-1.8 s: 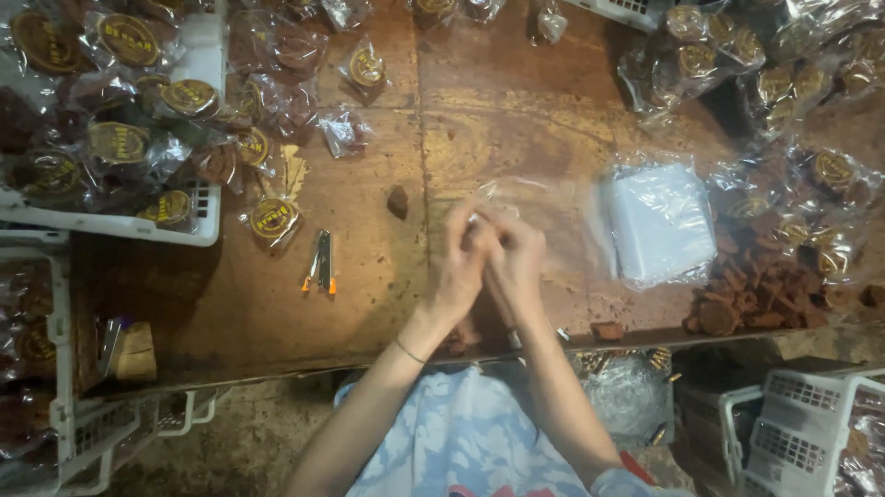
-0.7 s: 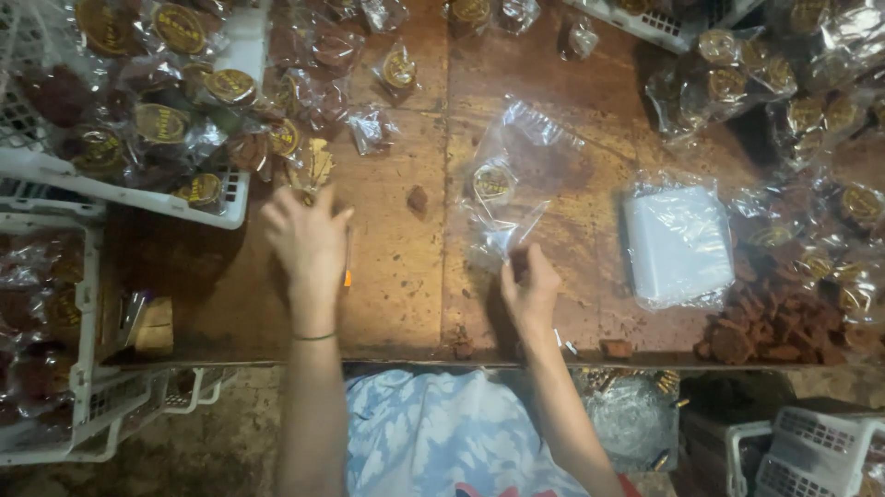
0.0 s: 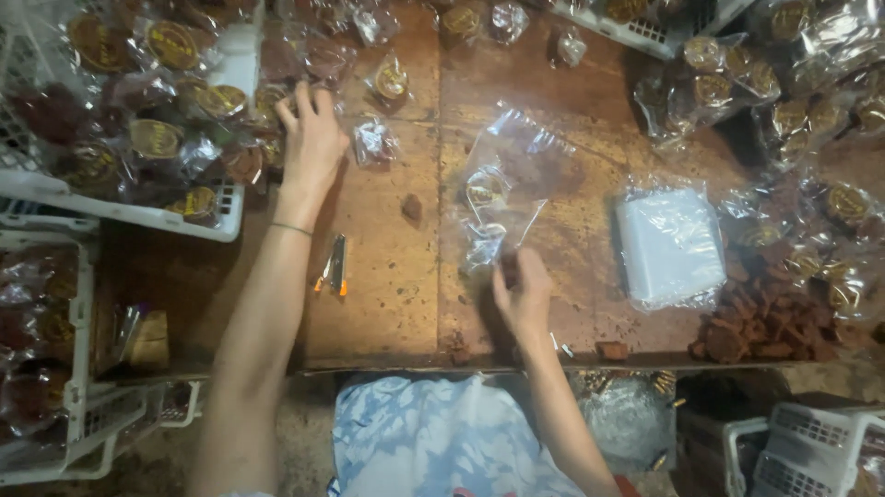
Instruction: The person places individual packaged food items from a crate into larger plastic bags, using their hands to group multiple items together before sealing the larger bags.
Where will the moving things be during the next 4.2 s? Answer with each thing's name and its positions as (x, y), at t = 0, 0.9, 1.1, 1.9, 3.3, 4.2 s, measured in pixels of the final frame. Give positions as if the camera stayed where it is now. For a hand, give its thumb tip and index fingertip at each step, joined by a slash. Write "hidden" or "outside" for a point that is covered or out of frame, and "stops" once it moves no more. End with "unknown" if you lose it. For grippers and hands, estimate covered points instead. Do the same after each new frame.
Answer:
clear plastic bag: (506, 186) (515, 177) (512, 172) (474, 166) (498, 192) (501, 193)
wrapped brown food packet with gold label: (485, 189) (485, 189) (485, 189) (466, 185) (495, 143) (495, 143)
wrapped brown food packet with gold label: hidden (473, 232) (486, 220) (499, 197) (528, 150) (528, 150)
wrapped brown food packet with gold label: (274, 152) (274, 152) (274, 152) (274, 152) (274, 152) (317, 167)
left hand: (332, 133)/(323, 100) (477, 251)/(455, 205) (495, 237)/(453, 185) (504, 209)/(463, 181) (505, 235)/(532, 201) (329, 170)/(309, 160)
right hand: (497, 262)/(505, 270) (483, 243)/(484, 244) (499, 243)/(501, 237) (503, 259)/(506, 263) (521, 280)/(523, 288) (507, 280)/(509, 291)

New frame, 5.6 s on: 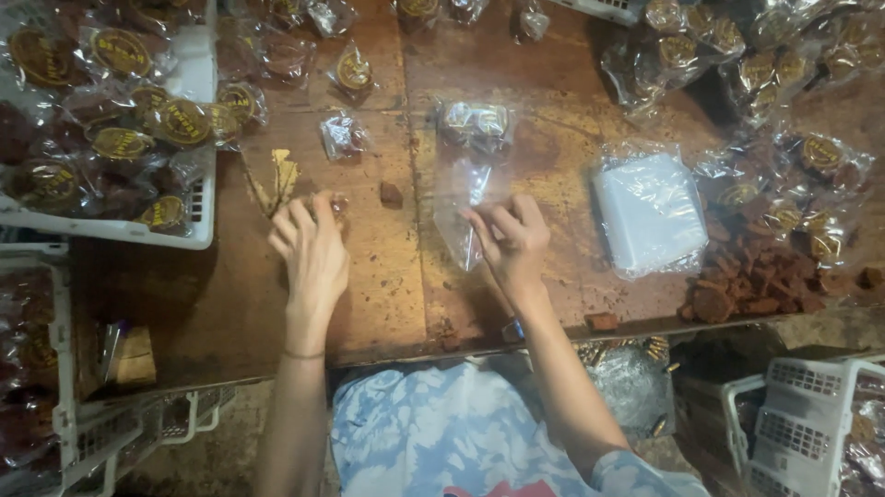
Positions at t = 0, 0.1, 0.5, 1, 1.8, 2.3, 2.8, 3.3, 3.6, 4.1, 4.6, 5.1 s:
clear plastic bag: (473, 177) (477, 177) (469, 168) (466, 166) (463, 188) (448, 188) (459, 195) (461, 203) (455, 195) (472, 187) (479, 186) (479, 182)
wrapped brown food packet with gold label: (333, 207) (372, 239) (457, 213) (442, 203) (484, 160) hidden hidden hidden (476, 182) stops
wrapped brown food packet with gold label: (182, 121) (182, 121) (182, 121) (182, 121) (182, 121) (182, 121) (182, 121) (229, 122) (255, 138) (364, 268) (474, 281) (482, 234)
left hand: (341, 228)/(330, 202) (370, 253)/(367, 220) (451, 231)/(449, 212) (434, 207)/(418, 190) (445, 253)/(442, 249) (461, 170)/(457, 178) (168, 149)/(144, 129) (192, 128)/(182, 109) (267, 139)/(215, 117) (378, 275)/(379, 247) (488, 274)/(471, 241) (478, 259)/(483, 219)
right hand: (465, 212)/(474, 215) (466, 211)/(472, 210) (444, 244)/(444, 241) (474, 244)/(484, 243) (461, 280)/(470, 289) (446, 156)/(454, 122) (436, 175)/(433, 124) (439, 176)/(433, 134) (461, 200)/(469, 143) (467, 261)/(468, 251) (492, 250)/(490, 251) (477, 269)/(477, 266)

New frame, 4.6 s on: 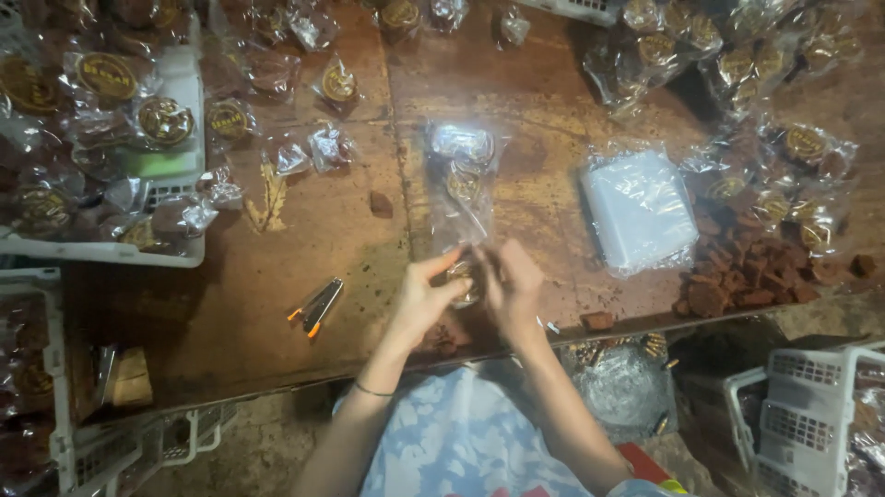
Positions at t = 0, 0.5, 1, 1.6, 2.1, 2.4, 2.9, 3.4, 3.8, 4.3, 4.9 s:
clear plastic bag: (463, 186) (464, 183) (461, 187) (459, 181) (450, 185) (452, 196) (451, 195) (452, 181) (451, 187) (453, 171) (446, 169)
wrapped brown food packet with gold label: (463, 282) (470, 234) (468, 214) (473, 195) hidden hidden hidden (456, 186) (456, 186) (456, 186) hidden
small wrapped brown food packet: (290, 156) (290, 156) (290, 156) (290, 156) (290, 156) (290, 156) (213, 149) (240, 209) (416, 276) (428, 217) hidden
small wrapped brown food packet: (221, 189) (221, 189) (221, 189) (221, 189) (221, 189) (221, 189) (215, 221) (209, 253) (231, 259) stops
left hand: (478, 274)/(460, 242) (468, 260)/(471, 219) (486, 195)/(461, 199) (464, 205)/(457, 210) (463, 206)/(453, 200) (346, 187)/(356, 177) (241, 174)/(215, 155) (270, 224)/(245, 202) (424, 304)/(402, 249) (417, 216)/(400, 219) (413, 253)/(414, 259)
right hand: (480, 249)/(479, 251) (468, 270)/(467, 266) (470, 281)/(464, 279) (459, 273)/(464, 281) (434, 173)/(437, 134) (424, 181)/(433, 134) (426, 179)/(431, 132) (423, 265)/(441, 184) (448, 251)/(442, 245) (424, 270)/(422, 233) (436, 212)/(407, 202)

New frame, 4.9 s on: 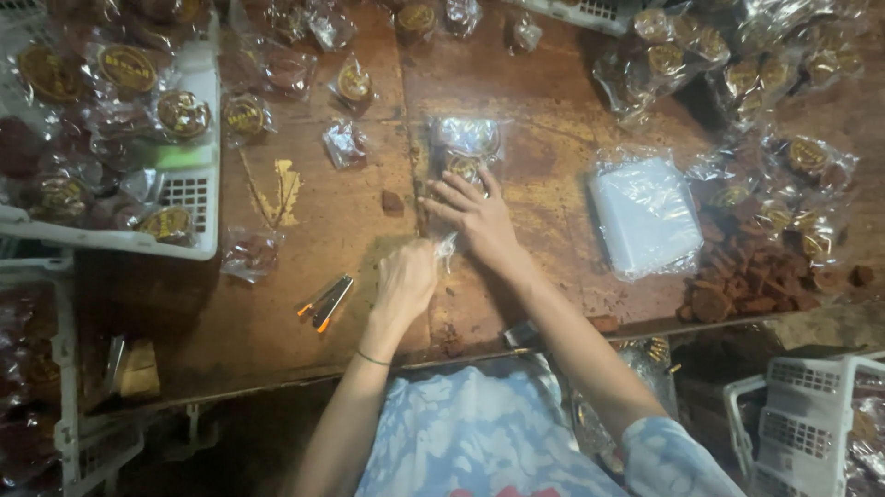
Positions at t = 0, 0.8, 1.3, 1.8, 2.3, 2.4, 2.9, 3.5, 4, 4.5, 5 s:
clear plastic bag: (463, 173) (459, 174) (456, 193) (468, 222) (468, 239) (469, 248) (466, 219) (470, 220) (481, 248) (468, 259) (436, 250)
orange-tipped metal stapler: (326, 302) (326, 302) (326, 302) (326, 302) (326, 302) (326, 302) (326, 302) (326, 302) (326, 302) (326, 302) (340, 287)
left hand: (428, 254)/(427, 260) (431, 258)/(428, 265) (417, 254)/(404, 261) (451, 233)/(430, 202) (466, 216)/(454, 207) (460, 231)/(456, 230) (452, 211)/(447, 217) (469, 219)/(463, 215) (474, 229)/(472, 231) (460, 253)/(460, 247) (362, 288)/(317, 273)
right hand: (452, 214)/(424, 203) (447, 208)/(422, 189) (492, 247)/(485, 191) (501, 200)/(486, 203) (474, 240)/(484, 246) (469, 234)/(475, 239) (463, 246)/(500, 217) (489, 209)/(485, 237) (468, 245)/(500, 222) (475, 239)/(483, 257) (460, 248)/(465, 248)

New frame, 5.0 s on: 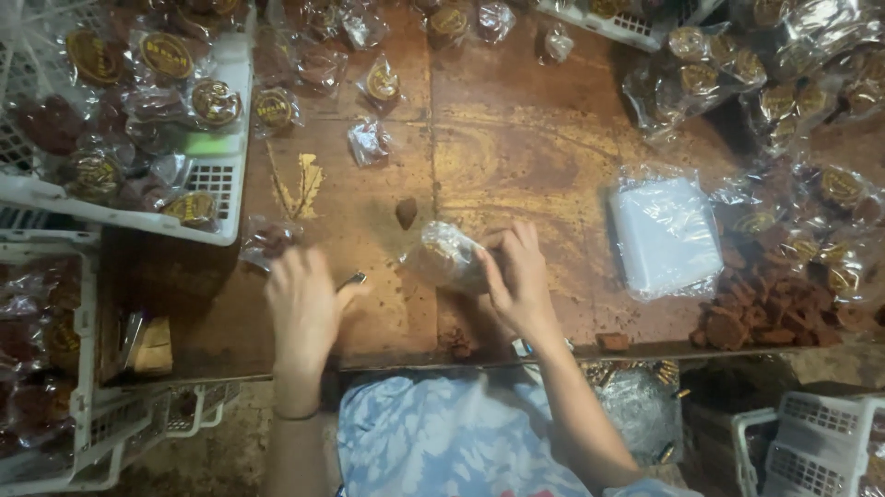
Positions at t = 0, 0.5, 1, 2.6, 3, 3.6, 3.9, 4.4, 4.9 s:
clear plastic bag: (449, 253) (411, 256) (430, 261) (543, 216) hidden hidden hidden hidden hidden
orange-tipped metal stapler: (351, 282) (354, 255) (386, 217) (372, 256) (356, 278) (322, 258) (331, 263) stops
clear plastic bag: hidden hidden hidden hidden hidden hidden hidden (670, 228) (779, 150)
left hand: (373, 285)/(330, 266) (353, 254)/(352, 242) (422, 218)/(410, 233) (328, 212)/(364, 246) (335, 238)/(357, 270) (337, 248)/(319, 277) (346, 250)/(325, 284) (346, 252)/(325, 283) (403, 253)/(354, 211)
right hand: (474, 252)/(479, 253) (437, 261)/(443, 260) (444, 258)/(448, 260) (553, 247)/(622, 240) outside (716, 217)/(744, 193) (682, 162)/(660, 159) (668, 178)/(680, 188) (800, 122)/(783, 128)

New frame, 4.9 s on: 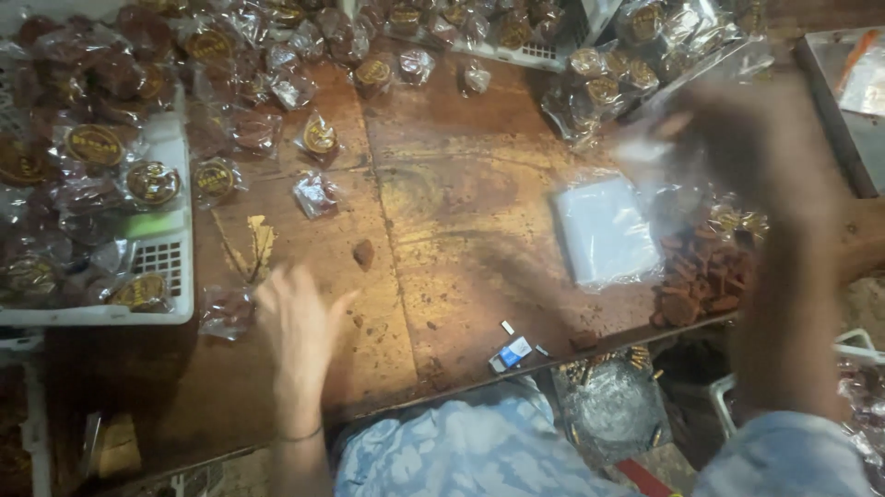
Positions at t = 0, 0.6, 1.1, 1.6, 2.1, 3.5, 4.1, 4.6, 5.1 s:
clear plastic bag: (664, 145) (450, 233) (462, 212) (457, 205) (461, 199) (452, 196) stops
wrapped brown food packet: (254, 130) (254, 130) (254, 130) (254, 130) (245, 114) (407, 270) (420, 283) (415, 289) (418, 293)
left hand: (360, 294)/(304, 262) (422, 257)/(403, 251) (417, 259)/(404, 255) (342, 168)/(324, 146) (278, 126)/(262, 117) (404, 251)/(402, 248) (429, 266)/(417, 259) (413, 262)/(400, 260) (421, 270)/(420, 274)
right hand: (673, 120)/(662, 127) (486, 229)/(487, 214) (474, 227)/(492, 203) (438, 295)/(432, 262) (434, 276)/(445, 276) (408, 259)/(415, 251) (425, 260)/(425, 265) (414, 275)/(421, 275) (421, 280)/(430, 273)

